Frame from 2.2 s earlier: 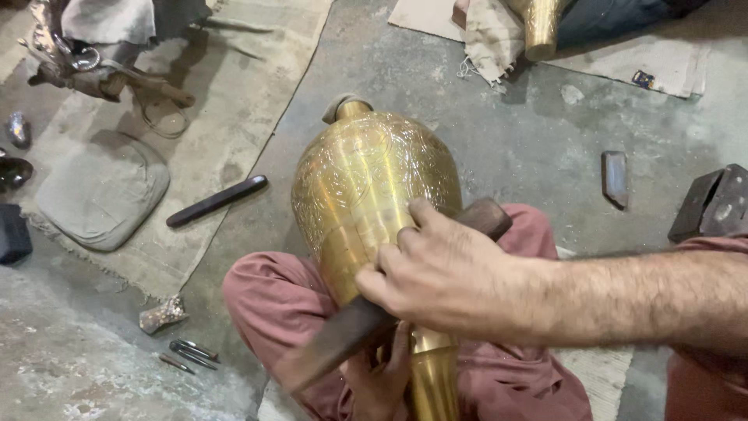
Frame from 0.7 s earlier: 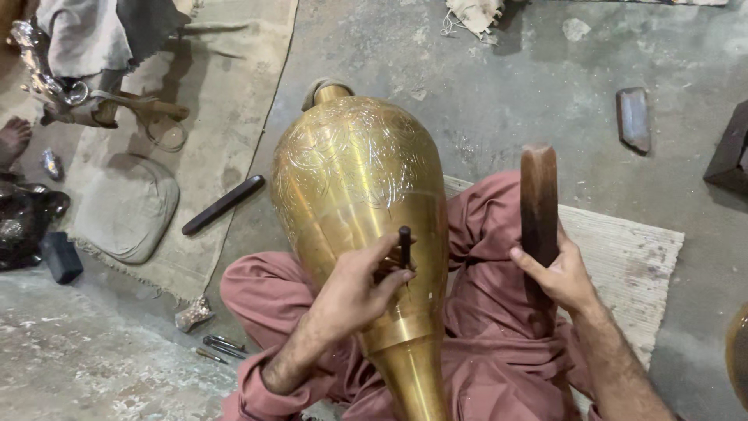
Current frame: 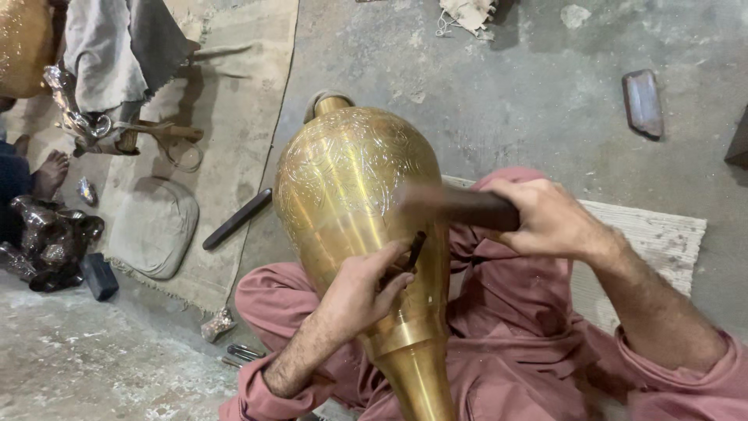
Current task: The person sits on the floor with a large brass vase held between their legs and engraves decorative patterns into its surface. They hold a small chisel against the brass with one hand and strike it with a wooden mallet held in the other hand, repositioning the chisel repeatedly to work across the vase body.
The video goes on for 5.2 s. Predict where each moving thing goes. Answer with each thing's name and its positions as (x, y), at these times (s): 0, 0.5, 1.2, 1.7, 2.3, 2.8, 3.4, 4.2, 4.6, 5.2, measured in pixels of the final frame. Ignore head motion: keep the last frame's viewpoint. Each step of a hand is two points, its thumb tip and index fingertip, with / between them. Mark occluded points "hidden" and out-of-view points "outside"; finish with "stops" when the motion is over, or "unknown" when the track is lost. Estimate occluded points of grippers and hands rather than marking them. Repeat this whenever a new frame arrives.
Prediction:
large engraved brass vase: (365, 232) (365, 232) (365, 232) (365, 232) (365, 232) (365, 232) (365, 232) (377, 220) (384, 218) (376, 222)
small dark metal chisel: (414, 254) (417, 258) (425, 264) (428, 266) (437, 273) (439, 280) (246, 259) (303, 189) (275, 158) (304, 158)
flat wooden mallet stick: (473, 208) (468, 217) (510, 207) (534, 214) (556, 234) (503, 265) (587, 235) (585, 284) stops
left hand: (410, 279)/(411, 244) (412, 279)/(415, 246) (411, 288)/(424, 253) (416, 291)/(430, 256) (418, 298)/(439, 265) (412, 300)/(444, 268) (247, 257)/(243, 250) (307, 198)/(299, 178) (279, 153)/(292, 145) (304, 146)/(316, 146)
right hand: (482, 228)/(480, 205) (476, 233)/(476, 208) (495, 244)/(493, 223) (504, 245)/(510, 229) (511, 266)/(518, 249) (511, 274)/(516, 255) (559, 253)/(602, 227) (490, 219)/(482, 203) (485, 187)/(489, 173) (465, 180)/(485, 154)

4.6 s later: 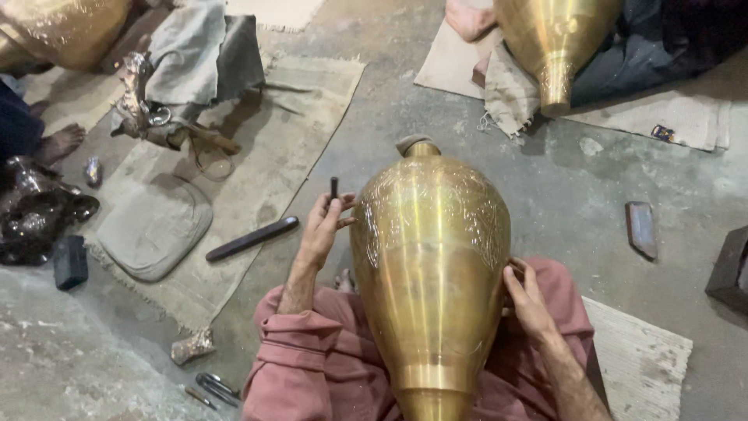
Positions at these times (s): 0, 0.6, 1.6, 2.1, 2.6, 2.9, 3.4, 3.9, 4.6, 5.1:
large engraved brass vase: (430, 271) (415, 275) (406, 281) stops
small dark metal chisel: (334, 193) (347, 200) (291, 196) (234, 303) (418, 194) (425, 193) (424, 200) (430, 193) (431, 193) (422, 201)
flat wooden mallet stick: (596, 377) (596, 377) (586, 350) (582, 340) (545, 248) (515, 216) (525, 148) (506, 148) (525, 144) (518, 163)
left hand: (341, 190)/(351, 187) (351, 190)/(360, 193) (297, 198)/(302, 195) (244, 307)/(235, 298) (430, 212)/(423, 195) (434, 211)/(425, 190) (434, 216)/(424, 197) (436, 214)/(429, 198) (438, 214)/(431, 193) (431, 217)/(424, 202)
right hand: (509, 267)/(509, 256) (496, 257)/(510, 239) (554, 288)/(565, 291) (559, 352)/(590, 337) (528, 283)/(534, 268) (510, 258)/(517, 231) (516, 188)/(514, 140) (504, 186)/(496, 134) (516, 187)/(508, 134) (532, 184)/(491, 149)

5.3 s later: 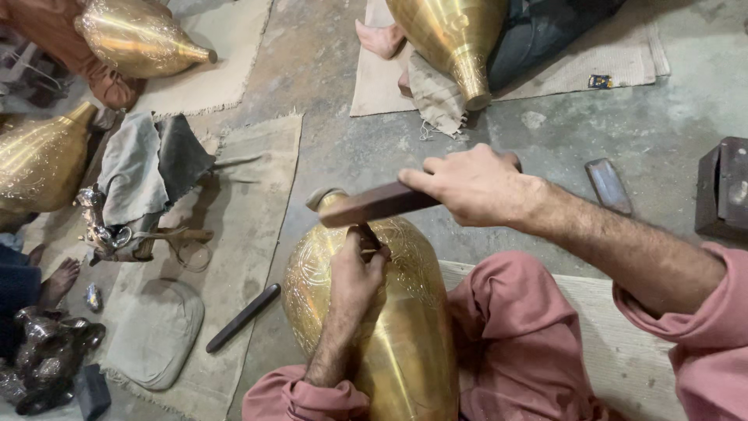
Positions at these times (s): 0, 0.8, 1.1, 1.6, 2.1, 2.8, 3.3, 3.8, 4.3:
small dark metal chisel: (369, 237) (381, 224) (384, 224) (293, 275) (371, 248) (382, 253) stops
flat wooden mallet stick: (409, 195) (451, 205) (435, 185) (528, 254) (500, 244) (448, 182) (414, 221) (411, 216) (412, 206)
left hand: (380, 253)/(373, 240) (391, 245)/(379, 223) (391, 245)/(381, 226) (315, 287)/(301, 266) (380, 272)/(374, 251) (382, 282)/(387, 251) stops
right hand: (444, 195)/(400, 166) (467, 221)/(450, 194) (455, 205)/(427, 166) (506, 283)/(516, 263) (505, 301)/(508, 265) (464, 246)/(464, 213) (453, 252)/(444, 220) (450, 250)/(441, 218) (447, 245)/(442, 214)

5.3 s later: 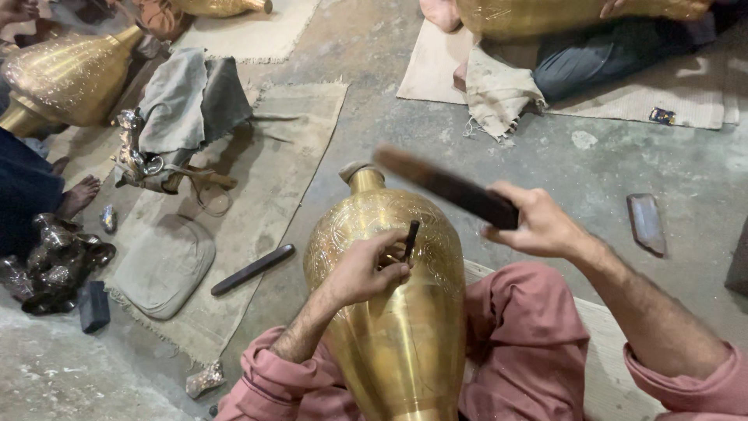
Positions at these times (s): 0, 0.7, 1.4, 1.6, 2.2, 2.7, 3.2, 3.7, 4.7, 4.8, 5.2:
large engraved brass vase: (389, 304) (389, 304) (389, 304) (389, 304) (389, 304) (389, 304) (389, 304) (389, 304) (389, 299) (389, 301) (398, 274)
small dark metal chisel: (410, 242) (411, 248) (412, 253) (411, 255) (409, 258) (409, 262) (293, 245) (287, 268) (309, 245) (310, 243) (327, 219)
flat wooden mallet stick: (452, 191) (459, 174) (461, 177) (446, 204) (437, 215) (428, 230) (499, 194) (587, 258) hidden hidden hidden
left hand: (406, 270)/(411, 238) (407, 276)/(412, 244) (407, 283)/(413, 251) (406, 281)/(411, 253) (407, 287)/(408, 256) (405, 289)/(410, 258) (314, 257)/(304, 243) (292, 265)/(300, 263) (315, 235)/(325, 234) (315, 232)/(325, 231) (332, 211)/(342, 210)
right hand: (482, 240)/(480, 207) (487, 237)/(483, 207) (487, 240)/(487, 209) (481, 247)/(477, 216) (478, 247)/(475, 211) (476, 252)/(473, 227) (487, 254)/(494, 228) (571, 300)/(602, 275) (451, 216)/(436, 216) (454, 207)/(436, 208) (464, 202)/(440, 203)

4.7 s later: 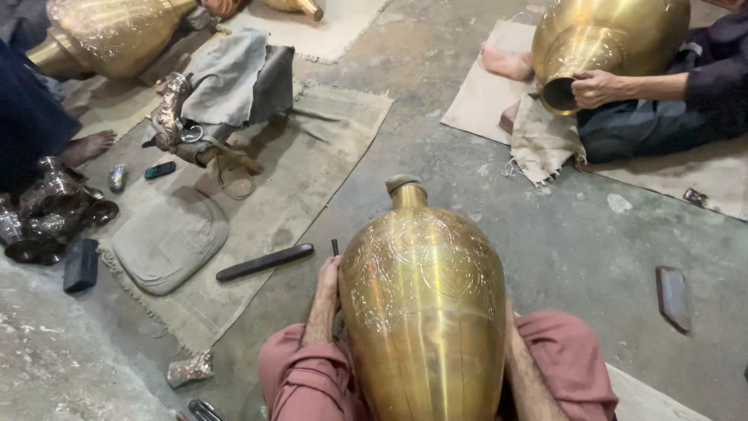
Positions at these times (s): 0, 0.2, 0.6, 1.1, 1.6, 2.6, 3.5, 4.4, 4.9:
large engraved brass vase: (423, 322) (423, 323) (434, 297) (436, 306) stops
small dark metal chisel: (335, 249) (337, 247) (356, 227) (320, 238) (254, 332) (454, 295) (454, 303) stops
flat wooden mallet stick: hidden hidden hidden hidden outside (527, 318) (499, 288) (493, 283) (511, 258)
left hand: (345, 240)/(353, 241) (345, 236)/(353, 238) (364, 219)/(372, 221) (325, 239)/(330, 235) (259, 343)/(250, 334) (445, 319)/(458, 285) (442, 320)/(455, 297) stops
right hand: (490, 251)/(469, 246) (495, 242)/(473, 239) (505, 239)/(477, 235) (529, 284)/(538, 259) (596, 405)/(609, 386) (539, 368)/(548, 317) (535, 322)/(535, 286) (530, 316)/(533, 282) (523, 318)/(530, 280)

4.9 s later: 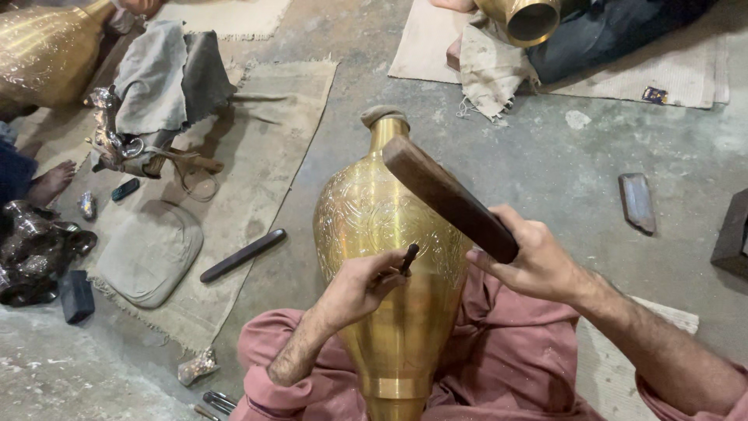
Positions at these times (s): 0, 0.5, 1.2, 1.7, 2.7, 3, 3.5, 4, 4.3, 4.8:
flat wooden mallet stick: (453, 202) (462, 188) (458, 190) (464, 190) (434, 209) (437, 212) (454, 202) (434, 238) (440, 218) (452, 192)
right hand: (472, 258)/(475, 220) (475, 250)/(480, 218) (472, 252)/(473, 221) (469, 248)/(478, 210) (469, 250)/(466, 218) (463, 252)/(462, 214) (457, 248)/(454, 219) (465, 246)/(462, 223) (457, 247)/(456, 219) (445, 241)/(447, 207)

